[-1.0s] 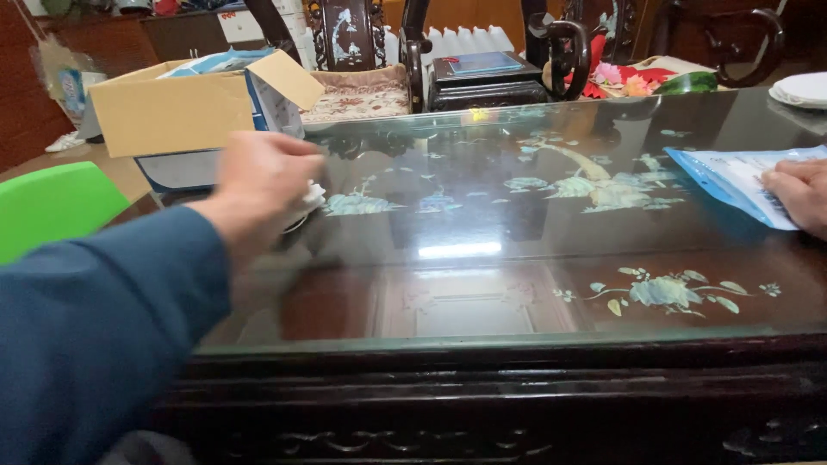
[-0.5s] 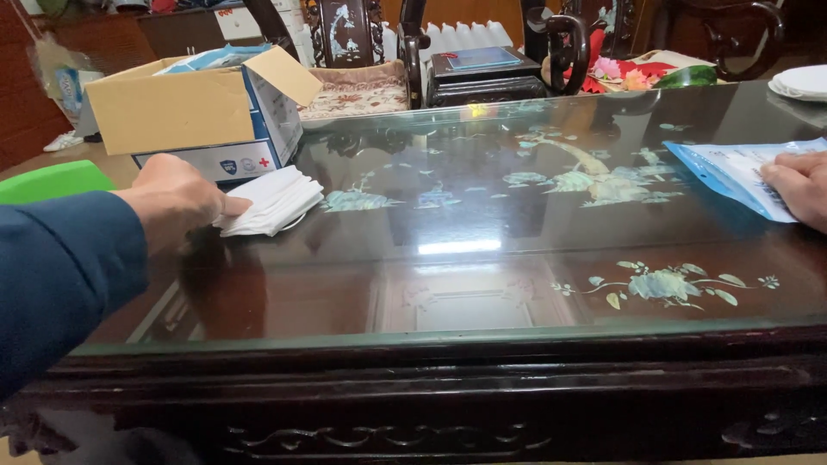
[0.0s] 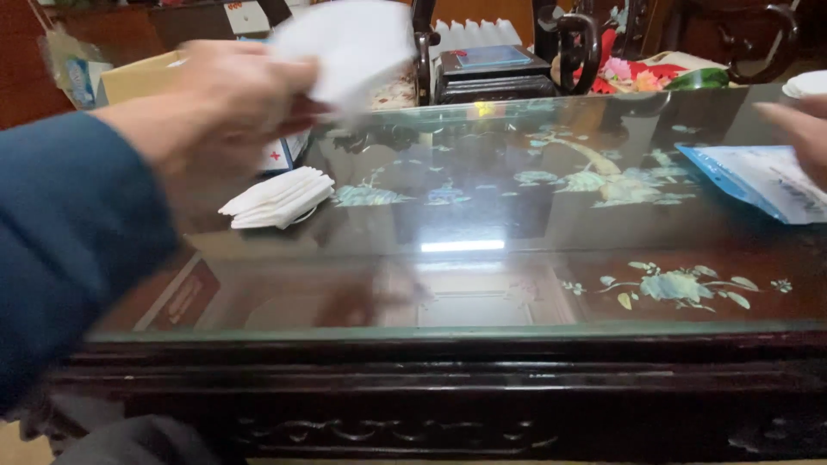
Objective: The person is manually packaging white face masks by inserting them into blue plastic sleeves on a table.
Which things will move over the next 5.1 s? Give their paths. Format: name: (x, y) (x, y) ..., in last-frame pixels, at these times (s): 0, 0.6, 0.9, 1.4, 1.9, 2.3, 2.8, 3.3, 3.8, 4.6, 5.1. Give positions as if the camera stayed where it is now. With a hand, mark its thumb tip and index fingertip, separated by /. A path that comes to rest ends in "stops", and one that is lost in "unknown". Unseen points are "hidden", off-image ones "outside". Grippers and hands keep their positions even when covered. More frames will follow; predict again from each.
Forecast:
white folded face mask: (346, 54) (525, 174) (523, 171) (528, 166) (519, 186) (521, 187) (554, 170) (506, 201) hidden hidden hidden
blue and white plastic sleeve: (765, 180) (765, 180) (765, 180) (765, 180) (765, 180) (749, 180) (674, 172) (539, 207) (573, 212) (583, 217) (582, 221)
left hand: (326, 102)/(320, 101) (507, 183)/(513, 186) (516, 181)/(517, 186) (507, 187)/(515, 189) (506, 178)/(507, 168) (499, 185)/(505, 177) (529, 166)/(533, 159) (494, 181)/(520, 179) (528, 245)/(531, 238) (498, 240)/(518, 251) (492, 224)/(506, 225)

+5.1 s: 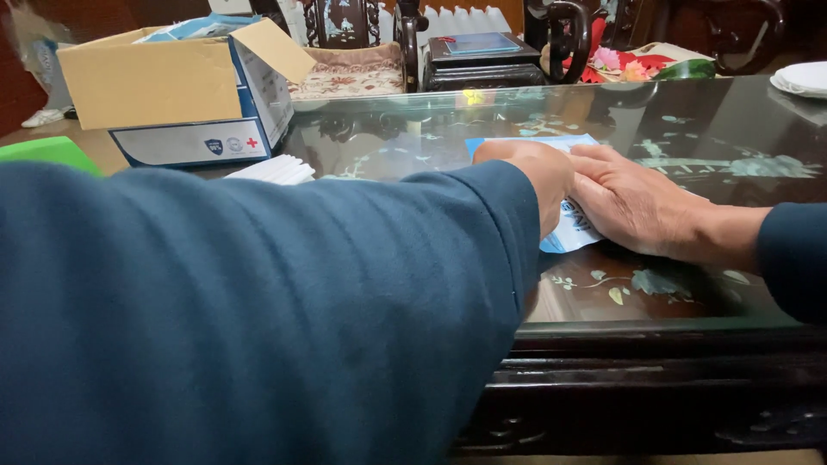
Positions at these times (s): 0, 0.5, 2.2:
left hand: (480, 209)/(494, 210) (405, 176)/(413, 198) (244, 185)/(201, 165)
right hand: (563, 167)/(530, 174) (543, 180)/(553, 205) unknown

